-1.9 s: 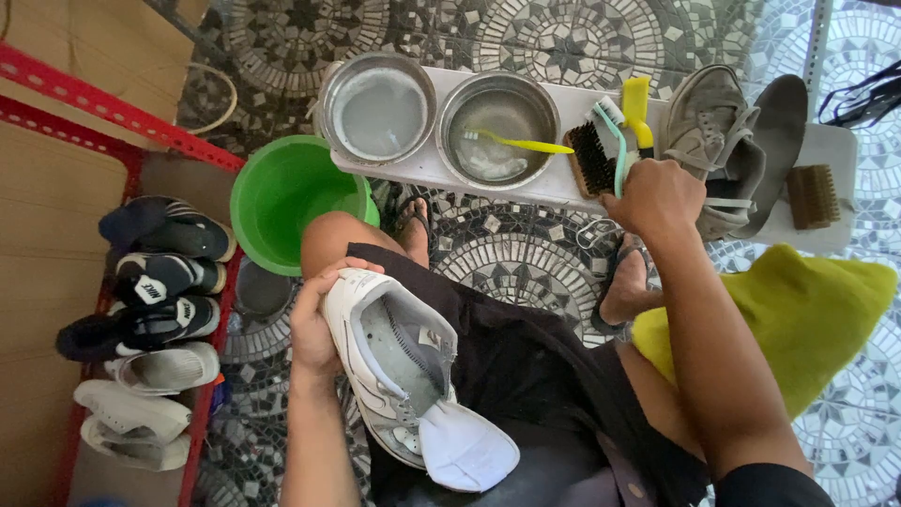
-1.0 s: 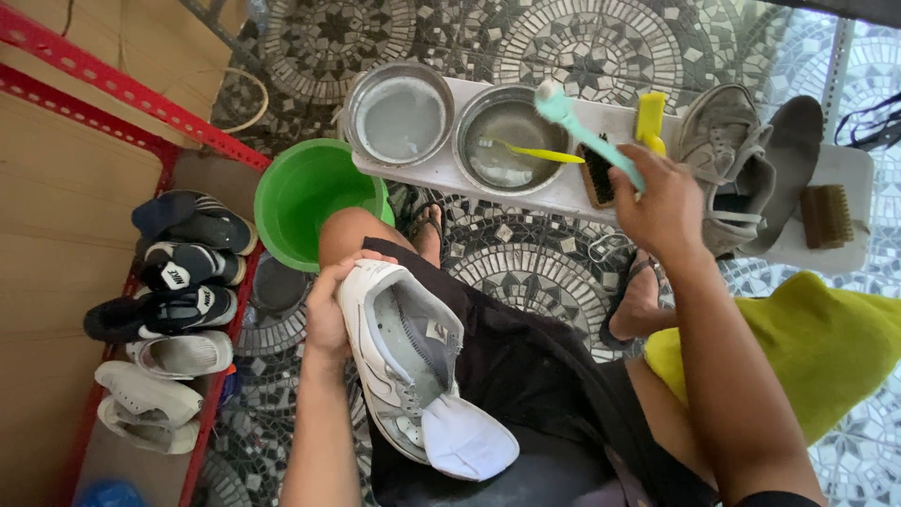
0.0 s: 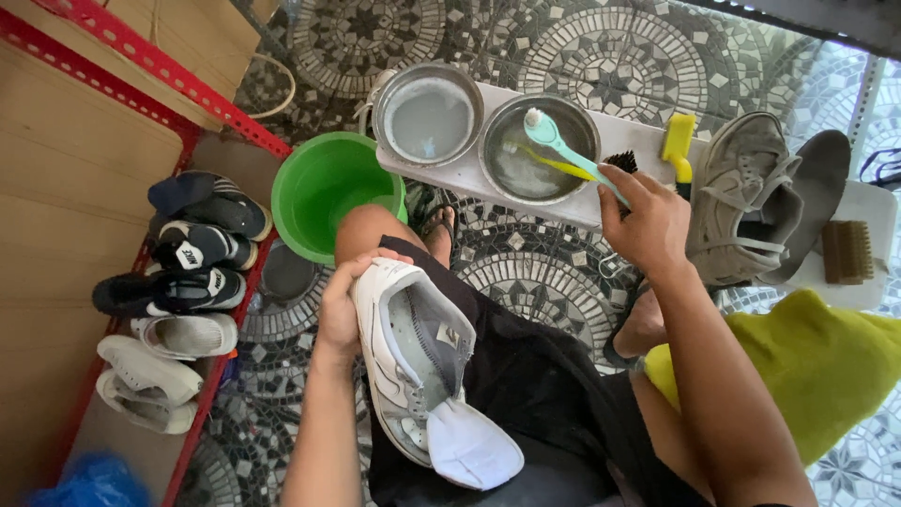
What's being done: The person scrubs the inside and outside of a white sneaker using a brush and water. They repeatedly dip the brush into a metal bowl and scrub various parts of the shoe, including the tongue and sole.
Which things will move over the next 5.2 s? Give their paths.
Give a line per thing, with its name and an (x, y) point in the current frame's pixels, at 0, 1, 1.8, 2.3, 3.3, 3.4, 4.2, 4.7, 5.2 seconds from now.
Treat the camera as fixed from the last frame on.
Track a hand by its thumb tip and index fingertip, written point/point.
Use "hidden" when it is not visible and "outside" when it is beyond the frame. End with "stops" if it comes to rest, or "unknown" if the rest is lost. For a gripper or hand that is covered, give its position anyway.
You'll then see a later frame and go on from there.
mint green long-handled brush: (577, 161) (511, 148) (459, 125) (476, 128) (490, 146) (493, 174) (450, 327) (463, 318) (468, 285)
left hand: (367, 256)/(398, 250) (368, 257)/(396, 250) (363, 259)/(391, 252) (369, 258)/(397, 251) (364, 252)/(392, 249) (366, 257)/(390, 257) (393, 256)/(409, 268) stops
right hand: (602, 185)/(598, 169) (562, 172)/(549, 159) (498, 148)/(484, 138) (507, 154)/(496, 150) (524, 175)/(513, 164) (546, 195)/(534, 185) (446, 329)/(452, 342) (477, 298)/(474, 313) (461, 259)/(508, 260)

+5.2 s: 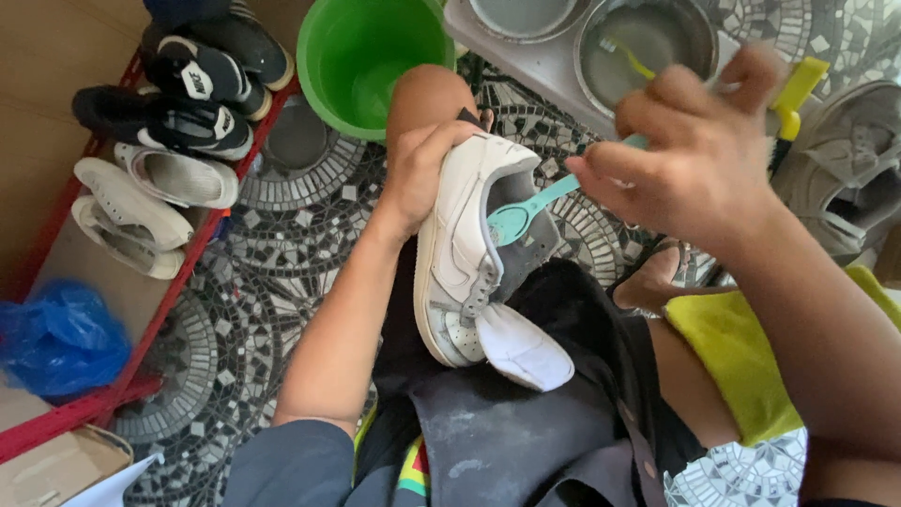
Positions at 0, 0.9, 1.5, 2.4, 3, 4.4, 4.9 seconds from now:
mint green long-handled brush: (566, 184) (563, 197) (578, 170) (563, 208) (533, 228) (550, 230) (571, 192)
left hand: (467, 127)/(482, 146) (465, 131)/(489, 141) (471, 130)/(490, 145) (465, 133)/(489, 143) (486, 133)/(484, 155) (445, 125)/(470, 136) (445, 122)/(465, 132)
right hand: (568, 151)/(628, 166) (575, 177)/(578, 204) (559, 142)/(626, 172) (588, 177)/(597, 204) (521, 248)/(532, 246) (554, 200)/(573, 212) (583, 131)/(626, 165)

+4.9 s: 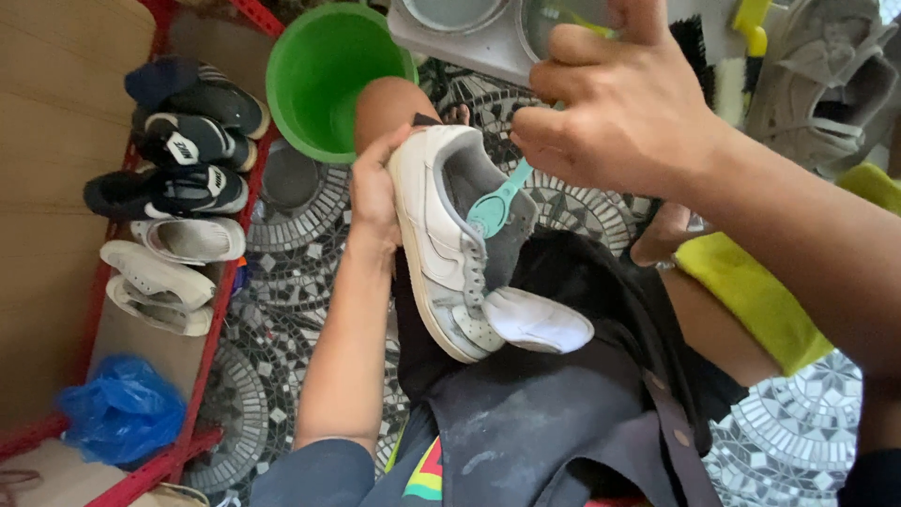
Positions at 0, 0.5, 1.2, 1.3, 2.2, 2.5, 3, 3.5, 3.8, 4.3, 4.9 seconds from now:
mint green long-handled brush: (527, 166) (524, 200) (525, 155) (517, 195) (509, 217) (524, 167) (509, 218) (510, 201) (508, 207) (506, 208) (532, 159)
left hand: (403, 130)/(425, 135) (413, 126)/(438, 131) (420, 120)/(444, 115) (419, 124)/(442, 120) (419, 128)/(441, 129) (419, 123)/(442, 121) (425, 119)/(446, 117) (423, 120)/(444, 117) (423, 122)/(446, 126) (419, 124)/(443, 126) (422, 118)/(444, 113)
right hand: (523, 106)/(571, 128) (547, 182)/(527, 176) (524, 135)/(548, 152) (516, 165)/(534, 186) (509, 184)/(521, 201) (531, 137)/(548, 161) (496, 191)/(509, 206) (500, 162)/(518, 183) (506, 187)/(522, 194) (499, 185)/(518, 190) (527, 126)/(554, 140)

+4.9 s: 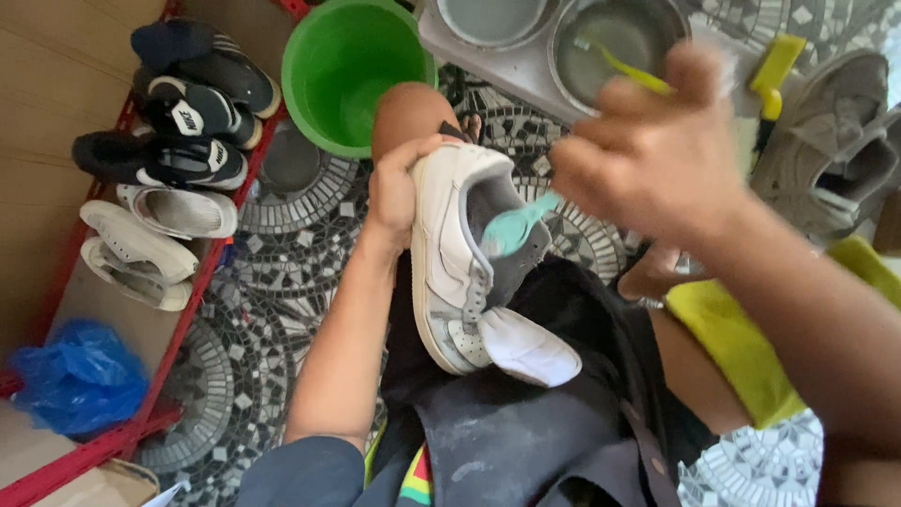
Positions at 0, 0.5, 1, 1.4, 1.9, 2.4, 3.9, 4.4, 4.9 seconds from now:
white sneaker: (467, 258) (471, 263) (467, 258) (466, 259) (465, 267) (460, 260) (510, 322) (478, 260) (484, 247)
mint green long-handled brush: (558, 194) (536, 229) (520, 253) (519, 251) (521, 259) (658, 165) (571, 151) (654, 117) (625, 101)
left hand: (452, 134)/(472, 131) (450, 141)/(475, 142) (443, 145)/(467, 153) (445, 146)/(470, 157) (454, 141)/(473, 141) (416, 144)/(445, 148) (454, 311)/(498, 308) (408, 228)/(474, 159) (411, 137)/(453, 105)
right hand: (559, 161)/(582, 179) (543, 188)/(555, 210) (514, 235)/(526, 242) (513, 222)/(531, 233) (509, 233)/(522, 244) (692, 139)/(699, 175) (589, 198)/(591, 230) (669, 155)/(666, 127) (644, 136)/(636, 115)

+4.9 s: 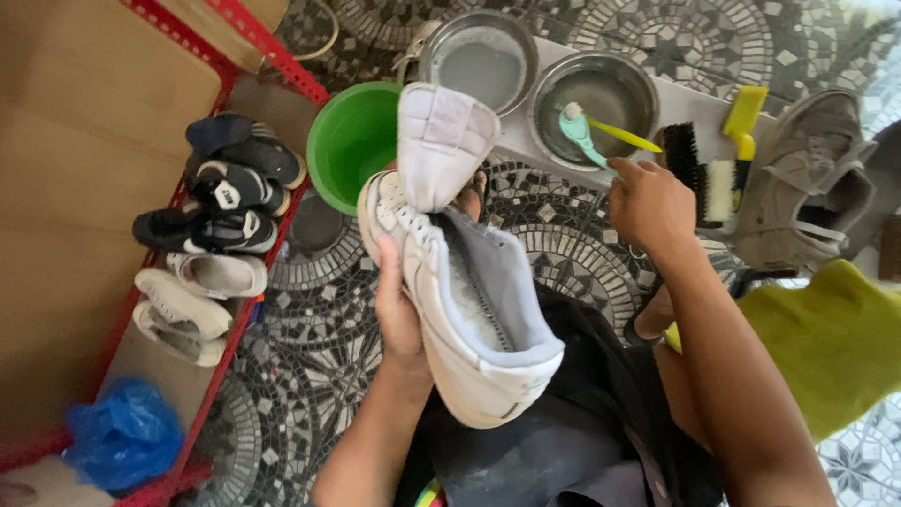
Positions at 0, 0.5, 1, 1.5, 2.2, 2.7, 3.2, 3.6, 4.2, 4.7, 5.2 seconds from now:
white sneaker: (456, 293) (405, 282) (405, 274) (403, 271) (401, 272) (421, 268) (497, 326) (483, 335) (472, 314) (455, 302) (449, 297)
mint green long-handled brush: (597, 155) (600, 147) (582, 137) (497, 96) (507, 84) (524, 277) (536, 304) (545, 325) (557, 352) (535, 328) (532, 328)
left hand: (383, 208)/(426, 177) (310, 233)/(356, 197) (318, 233)/(351, 206) (315, 215)/(351, 193) (320, 222)/(353, 198) (349, 227)/(387, 197) (472, 326)/(464, 265) (438, 262)/(436, 223) (418, 258)/(431, 230) (398, 257)/(417, 222) (379, 261)/(402, 227)
right hand: (617, 184)/(609, 166) (627, 178)/(618, 154) (601, 166)/(593, 143) (521, 116)/(511, 107) (538, 119)/(529, 103) (602, 316)/(572, 296) (573, 361)/(559, 360) (551, 369)/(554, 379) (554, 354)/(557, 349) (555, 351)/(578, 361) (561, 362)/(589, 377)

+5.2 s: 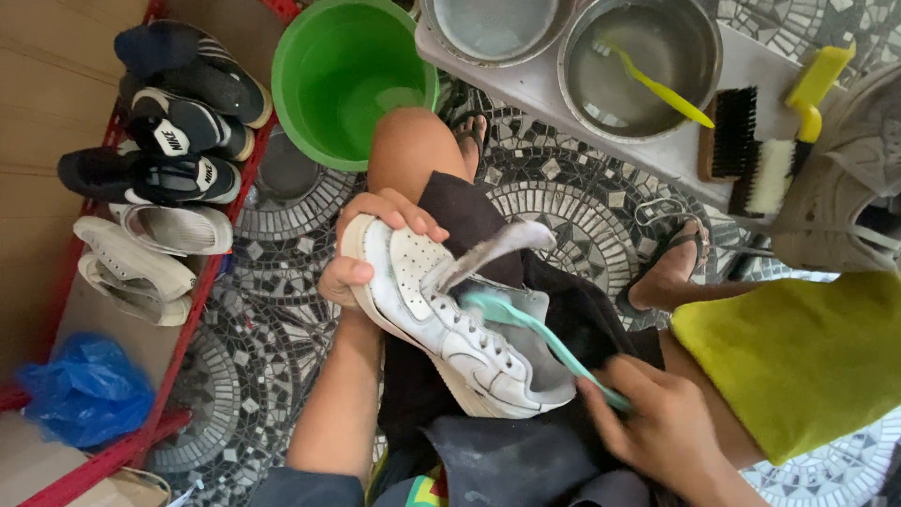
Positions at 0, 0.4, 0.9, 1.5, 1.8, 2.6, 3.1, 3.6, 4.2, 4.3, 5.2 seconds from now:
mint green long-handled brush: (546, 338) (533, 337) (517, 325) (544, 350) (486, 301) (554, 346) (561, 344) (544, 336) (589, 376) (584, 363) (692, 348)
left hand: (370, 273)/(400, 227) (357, 268)/(383, 225) (354, 276)/(378, 232) (351, 276)/(377, 233) (355, 273)/(381, 227) (376, 268)/(405, 225) (373, 268)/(401, 224) (366, 268)/(394, 224) (367, 271)/(394, 228) (378, 273)/(406, 231) (341, 283)/(364, 237)
right hand: (578, 383)/(609, 401) (566, 382)/(606, 403) (550, 372)/(581, 390) (577, 392)/(618, 417) (515, 327)/(530, 340) (581, 384)/(619, 409) (593, 383)/(632, 409) (578, 374)/(614, 395) (625, 405)/(664, 421) (628, 392)/(671, 407) (742, 391)/(729, 409)

